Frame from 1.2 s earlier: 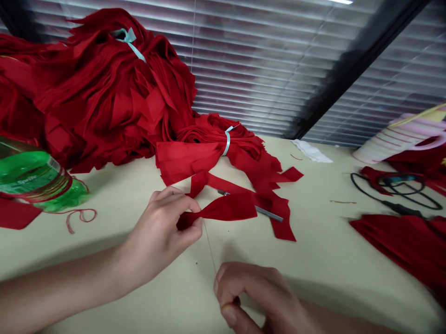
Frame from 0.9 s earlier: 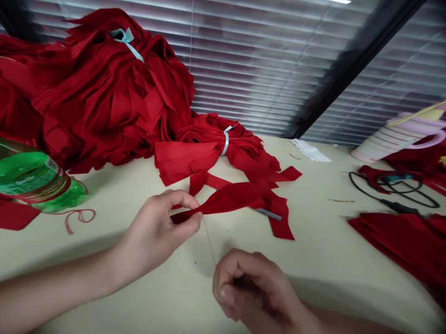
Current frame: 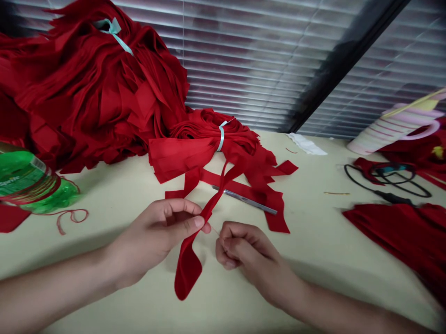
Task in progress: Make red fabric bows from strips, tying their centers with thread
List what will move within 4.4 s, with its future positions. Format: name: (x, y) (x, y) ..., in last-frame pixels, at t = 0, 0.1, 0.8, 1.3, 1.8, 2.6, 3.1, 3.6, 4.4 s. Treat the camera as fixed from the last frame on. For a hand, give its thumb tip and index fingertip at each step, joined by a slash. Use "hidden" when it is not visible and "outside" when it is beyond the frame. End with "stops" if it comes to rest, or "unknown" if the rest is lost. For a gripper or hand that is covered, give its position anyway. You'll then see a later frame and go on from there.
red fabric bow: (203, 217) (204, 219) (213, 265) (208, 264) (206, 254) (207, 238) (208, 230) stops
left hand: (209, 218)/(205, 221) (210, 220)/(208, 223) (194, 262)/(195, 285) (192, 258)/(195, 284) (187, 261)/(191, 277) (202, 241)/(197, 257) (199, 229)/(202, 240) (198, 240)/(199, 251) (199, 235)/(206, 243)
right hand: (224, 243)/(237, 255) (224, 239)/(237, 250) (228, 253)/(238, 277) (220, 271)/(230, 291) (219, 291)/(217, 321) (226, 236)/(233, 269) (221, 231)/(230, 259) (214, 250)/(220, 249) (219, 251)/(233, 279)

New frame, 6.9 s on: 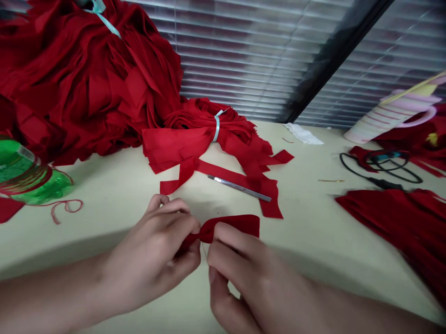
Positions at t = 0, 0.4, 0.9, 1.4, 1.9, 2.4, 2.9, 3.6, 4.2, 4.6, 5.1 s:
red fabric bow: (201, 235) (199, 221) (208, 257) (207, 256) (201, 224) (201, 220) (204, 242) (204, 236) (204, 225) (207, 241) (204, 246)
left hand: (192, 237)/(193, 246) (191, 224)/(192, 232) (203, 263)/(201, 267) (194, 259)/(194, 274) (195, 227)/(196, 235) (201, 216)/(197, 233) (202, 247)/(196, 259) (195, 236)/(197, 247) (203, 225)/(200, 238) (208, 246)/(207, 252) (203, 250)/(192, 267)
right hand: (226, 277)/(223, 290) (216, 260)/(231, 274) (207, 252)/(217, 262) (220, 258)/(228, 275) (218, 259)/(209, 263) (208, 241)/(196, 253) (208, 245)/(209, 258) (216, 263)/(212, 274) (215, 247)/(206, 243) (207, 237)/(216, 258) (218, 257)/(217, 271)

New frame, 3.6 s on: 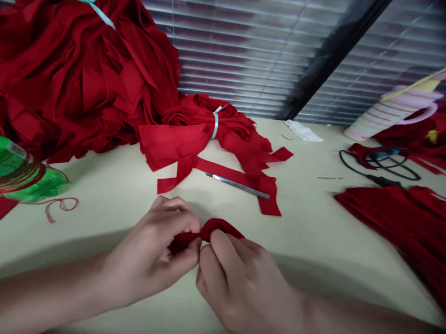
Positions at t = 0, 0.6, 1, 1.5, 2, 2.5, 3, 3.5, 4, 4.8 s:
red fabric bow: (201, 234) (201, 224) (203, 239) (201, 244) (199, 221) (192, 205) (200, 221) (208, 272) (203, 231) (210, 254)
left hand: (192, 234)/(194, 245) (200, 223)/(197, 236) (204, 244)/(203, 251) (200, 249)/(189, 266) (194, 225)/(192, 232) (190, 203)/(185, 217) (205, 217)/(196, 234) (201, 270)/(205, 274) (198, 235)/(197, 245) (211, 262)/(217, 267)
right hand: (213, 261)/(210, 272) (212, 246)/(204, 242) (204, 235)/(212, 256) (215, 256)/(214, 269) (217, 270)/(206, 273) (229, 254)/(230, 274) (224, 238)/(237, 263) (220, 231)/(231, 243) (204, 285)/(199, 291) (229, 226)/(247, 239)

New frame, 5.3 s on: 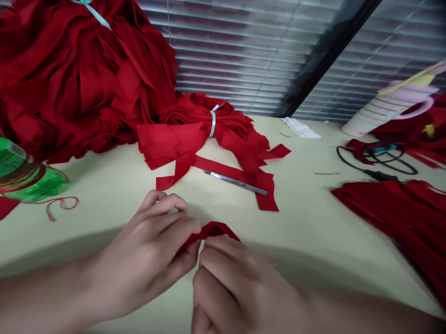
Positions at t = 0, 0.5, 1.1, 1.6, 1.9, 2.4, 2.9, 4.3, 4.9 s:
red fabric bow: (202, 233) (201, 227) (197, 217) (199, 218) (199, 220) (204, 242) (190, 280) (197, 216) (199, 218)
left hand: (198, 237)/(198, 244) (203, 227)/(200, 242) (187, 220)/(194, 222) (188, 223)/(196, 224) (195, 223)/(197, 230) (204, 244)/(201, 250) (180, 277)/(187, 296) (190, 220)/(192, 223) (199, 219)/(200, 226)
right hand: (212, 284)/(206, 303) (214, 280)/(225, 303) (184, 258)/(191, 252) (207, 238)/(225, 251) (206, 245)/(223, 260) (204, 255)/(220, 263) (203, 276)/(217, 290) (200, 242)/(205, 268) (201, 243)/(202, 201)

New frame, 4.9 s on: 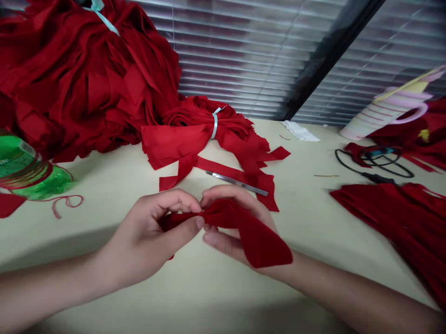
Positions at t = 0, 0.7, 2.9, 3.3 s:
red fabric bow: (204, 215) (203, 213) (179, 222) (189, 217)
left hand: (204, 216)/(205, 222) (189, 226)/(205, 224) (177, 222)/(171, 228) (156, 214)/(133, 207)
right hand: (206, 238)/(208, 198) (209, 214)/(209, 204) (212, 208)/(213, 199) (229, 210)/(225, 201)

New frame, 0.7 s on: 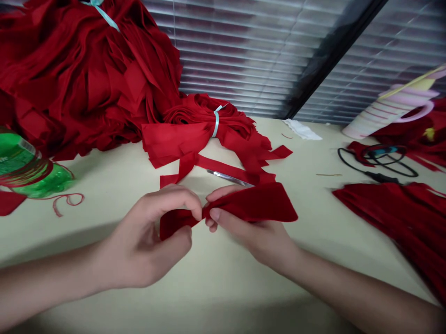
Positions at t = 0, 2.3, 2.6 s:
red fabric bow: (205, 212) (180, 221) (189, 216)
left hand: (190, 225)/(207, 223) (178, 221)/(172, 227) (156, 213)/(133, 205)
right hand: (211, 213)/(211, 203) (213, 207)/(214, 198) (230, 209)/(226, 200)

